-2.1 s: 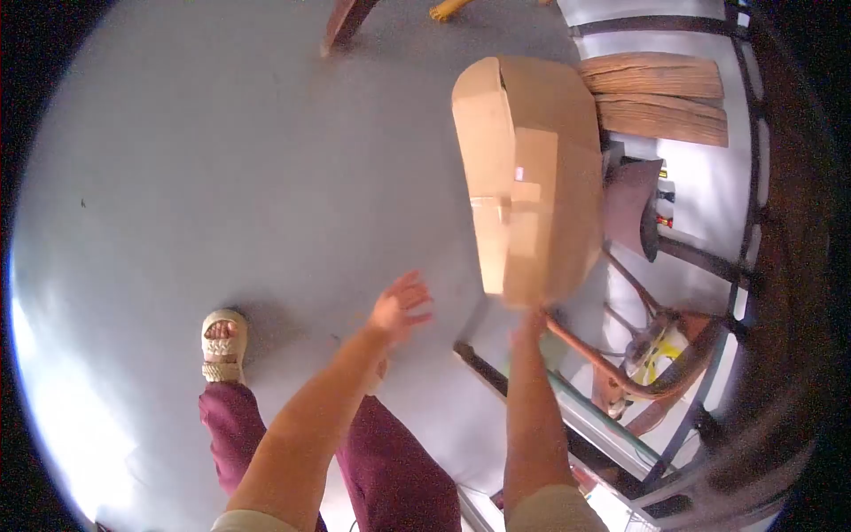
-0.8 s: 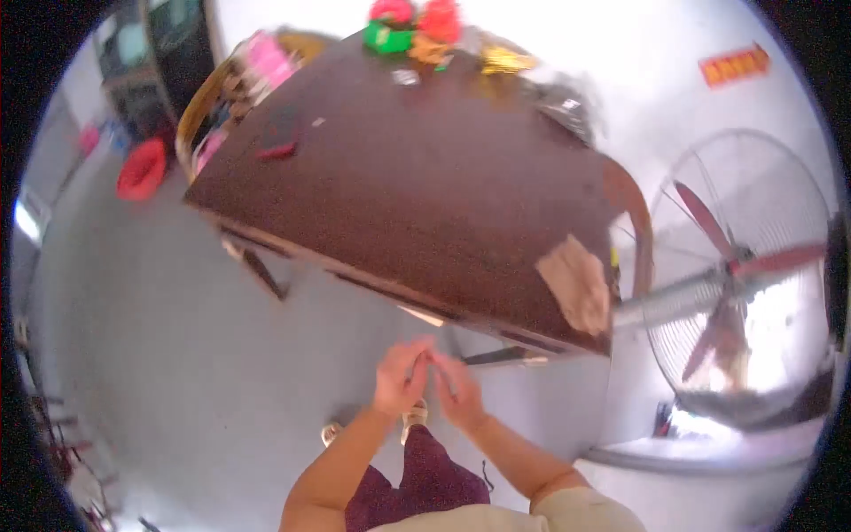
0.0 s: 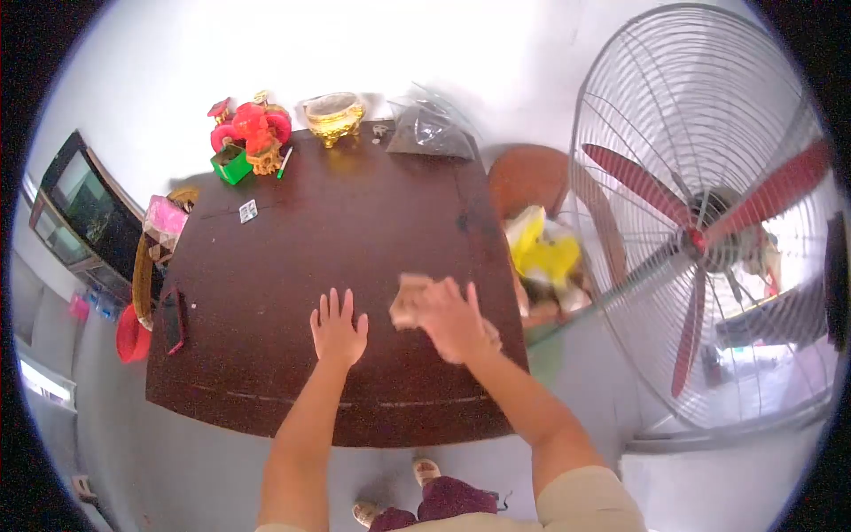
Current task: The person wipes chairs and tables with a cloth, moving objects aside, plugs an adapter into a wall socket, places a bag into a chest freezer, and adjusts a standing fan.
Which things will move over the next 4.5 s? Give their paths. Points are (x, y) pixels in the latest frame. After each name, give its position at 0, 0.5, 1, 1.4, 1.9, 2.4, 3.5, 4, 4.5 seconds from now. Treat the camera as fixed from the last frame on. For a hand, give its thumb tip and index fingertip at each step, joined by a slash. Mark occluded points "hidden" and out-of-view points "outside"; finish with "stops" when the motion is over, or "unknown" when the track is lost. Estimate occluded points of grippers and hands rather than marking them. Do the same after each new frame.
beige cloth: (428, 309) (470, 196) (443, 333) (433, 224) (325, 269) (356, 238) (312, 298) (197, 373) (185, 306)
phone in a red case: (173, 319) (173, 319) (173, 319) (173, 319) (173, 319) (173, 319) (173, 319) (171, 322) (140, 322)
left hand: (362, 317)/(345, 292) (363, 311)/(346, 283) (358, 312)/(345, 288) (305, 273)/(295, 252) (286, 271)/(283, 251) (283, 267)/(283, 248) (163, 339)/(159, 321) (178, 344)/(152, 318) (137, 345)/(130, 319)
right hand: (428, 321)/(416, 304) (466, 199)/(470, 189) (434, 341)/(438, 316) (425, 226)/(432, 220) (300, 279)/(296, 268) (348, 256)/(346, 241) (299, 293)/(303, 286) (213, 379)/(209, 358) (184, 312)/(189, 301)

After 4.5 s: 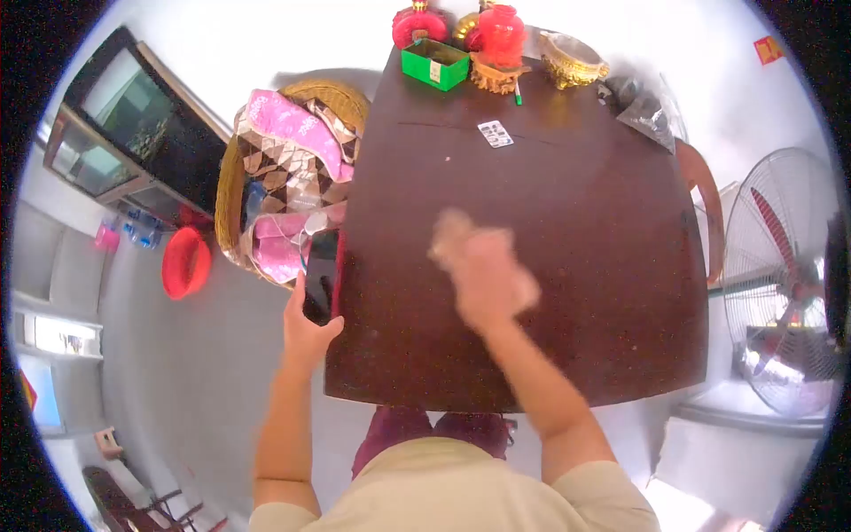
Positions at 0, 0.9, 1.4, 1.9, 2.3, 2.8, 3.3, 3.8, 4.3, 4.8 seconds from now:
beige cloth: (481, 261) (359, 358) (600, 342) (629, 363) (493, 376) (353, 275) (369, 270) (447, 197) (452, 189) (451, 187)
phone in a red case: (320, 275) (321, 246) (443, 242) (554, 251) (554, 246) (554, 246) (554, 246) (554, 246) (568, 244) (557, 243)
left hand: (337, 319)/(302, 272) (322, 290)/(300, 237) (428, 277)/(434, 221) (517, 275)/(530, 246) (394, 306)/(406, 287) (291, 286)/(301, 271) (395, 314)/(406, 267) (447, 224)/(475, 188) (448, 217)/(482, 188) (446, 214)/(477, 187)
right hand: (468, 267)/(471, 251) (350, 373)/(336, 362) (595, 348)/(601, 340) (623, 378)/(633, 362) (459, 397)/(474, 368) (320, 281)/(327, 249) (388, 330)/(407, 300) (475, 241)/(512, 241) (535, 225)/(583, 266) (515, 206)/(559, 210)

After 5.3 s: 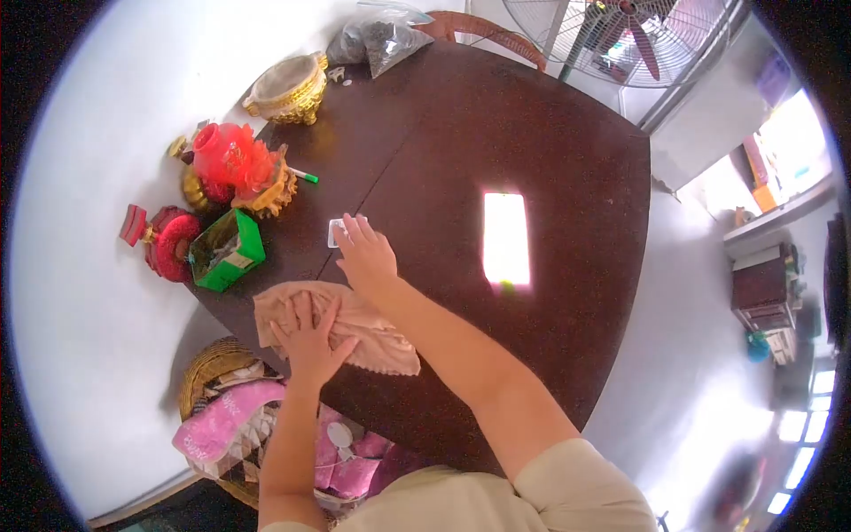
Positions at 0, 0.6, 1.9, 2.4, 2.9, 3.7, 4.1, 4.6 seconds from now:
beige cloth: (335, 326) (318, 305) (316, 305) (312, 304) (300, 329) (296, 340) (271, 330) (264, 333)
pill blister pack: (342, 233) (339, 233) (329, 238) (330, 234) (324, 277) (318, 275) (285, 286) hidden
left hand: (356, 339)/(336, 300) (339, 317)/(324, 277) (333, 309)/(321, 275) (329, 303)/(320, 275) (312, 342)/(312, 314) (302, 350)/(302, 320) (277, 339)/(276, 313) (266, 345)/(264, 327)
right hand: (341, 262)/(338, 227) (335, 245)/(334, 223) (326, 251)/(325, 229) (328, 245)/(325, 227) (322, 293)/(317, 269) (325, 291)/(306, 270) (291, 300)/(276, 279) (203, 255)/(187, 240)

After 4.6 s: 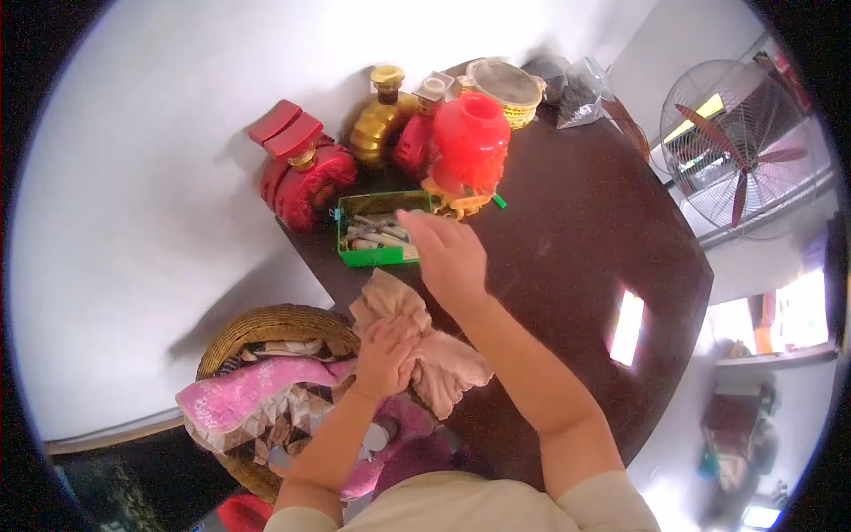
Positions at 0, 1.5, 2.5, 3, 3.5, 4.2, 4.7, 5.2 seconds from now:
beige cloth: (416, 343) (412, 328) (411, 328) (414, 329) (417, 326) (394, 255) (376, 282) (427, 264)
white pen with a green cap: (497, 201) (396, 226) (396, 223) (409, 225) (586, 278) stops
small green box: (382, 229) (382, 229) (382, 229) (398, 232) (579, 283) (585, 278) stops
red vase on a carved base: (468, 149) (468, 149) (468, 149) (468, 149) (468, 149) (468, 149) (512, 148) (561, 147)
left hand: (414, 357)/(418, 337) (413, 330)/(419, 307) (411, 329)/(421, 308) (412, 328)/(420, 307) (420, 328)/(421, 309) (421, 267)/(414, 229) (404, 297)/(396, 254) (456, 294)/(460, 246)
right hand: (414, 241)/(409, 214) (441, 240)/(432, 218) (438, 235)/(442, 222) (436, 244)/(431, 232) (607, 304)/(601, 292) (461, 217)/(526, 165) (488, 163)/(553, 129) (543, 161)/(596, 136)

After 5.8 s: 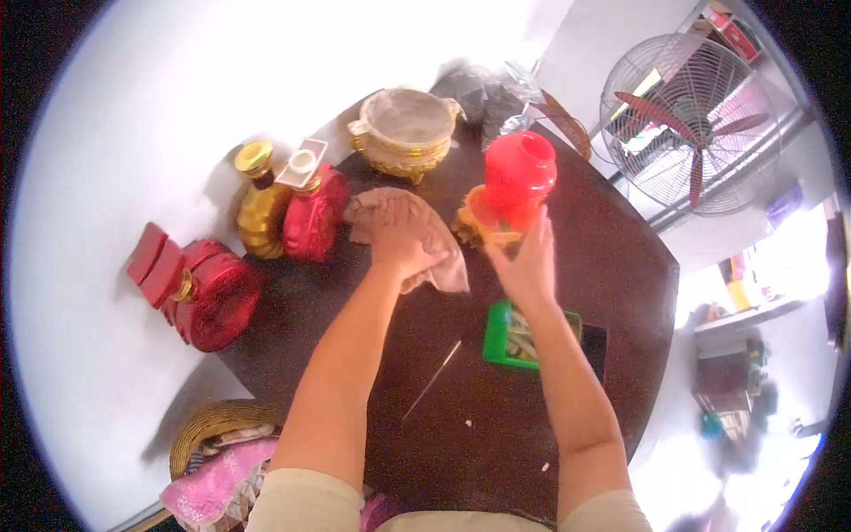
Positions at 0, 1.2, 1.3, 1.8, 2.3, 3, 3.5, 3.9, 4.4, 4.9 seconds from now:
beige cloth: (407, 237) (404, 235) (409, 249) (427, 351) (525, 368) (555, 406) (484, 436) (421, 431) (436, 430) (436, 430)
small green box: (525, 336) (525, 336) (535, 342) (606, 367) (631, 340) stops
red vase on a carved base: (512, 184) (559, 192) stops
left hand: (443, 255)/(425, 204) (429, 240)/(430, 213) (432, 254)/(436, 226) (450, 371)/(459, 335) (556, 403)/(564, 354) (568, 440)/(583, 414) (459, 494)/(471, 475) outside outside (343, 519)/(338, 513)
right hand: (489, 244)/(549, 201) (528, 368)/(543, 285) (528, 381)/(553, 306) (601, 374)/(643, 347) (624, 361)/(651, 342) (583, 430)/(595, 412) (480, 453)/(500, 405) (420, 444)/(429, 401) (367, 521)/(355, 503) (357, 494)/(334, 486)

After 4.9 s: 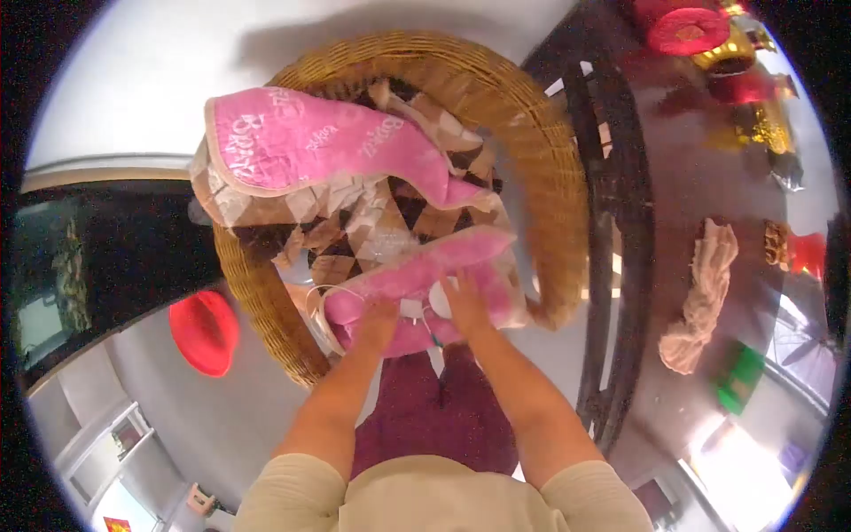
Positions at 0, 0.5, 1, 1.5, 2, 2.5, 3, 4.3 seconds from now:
jar with a white lid: (445, 298) (463, 340) (468, 440) outside outside outside outside (730, 448)
white adapter with cable: (411, 309) (402, 316) (417, 409) (439, 519) (440, 523) outside (591, 529) (723, 449)
left hand: (392, 316)/(390, 306) (422, 334)/(417, 313) (461, 445)/(446, 384) outside/(450, 518) outside/(358, 511) outside outside (732, 451)/(735, 434)
right hand: (453, 300)/(440, 271) (460, 358)/(471, 312) (476, 466)/(466, 438) (450, 522)/(490, 461) (449, 522)/(451, 510) outside outside/(569, 527) (719, 463)/(720, 457)

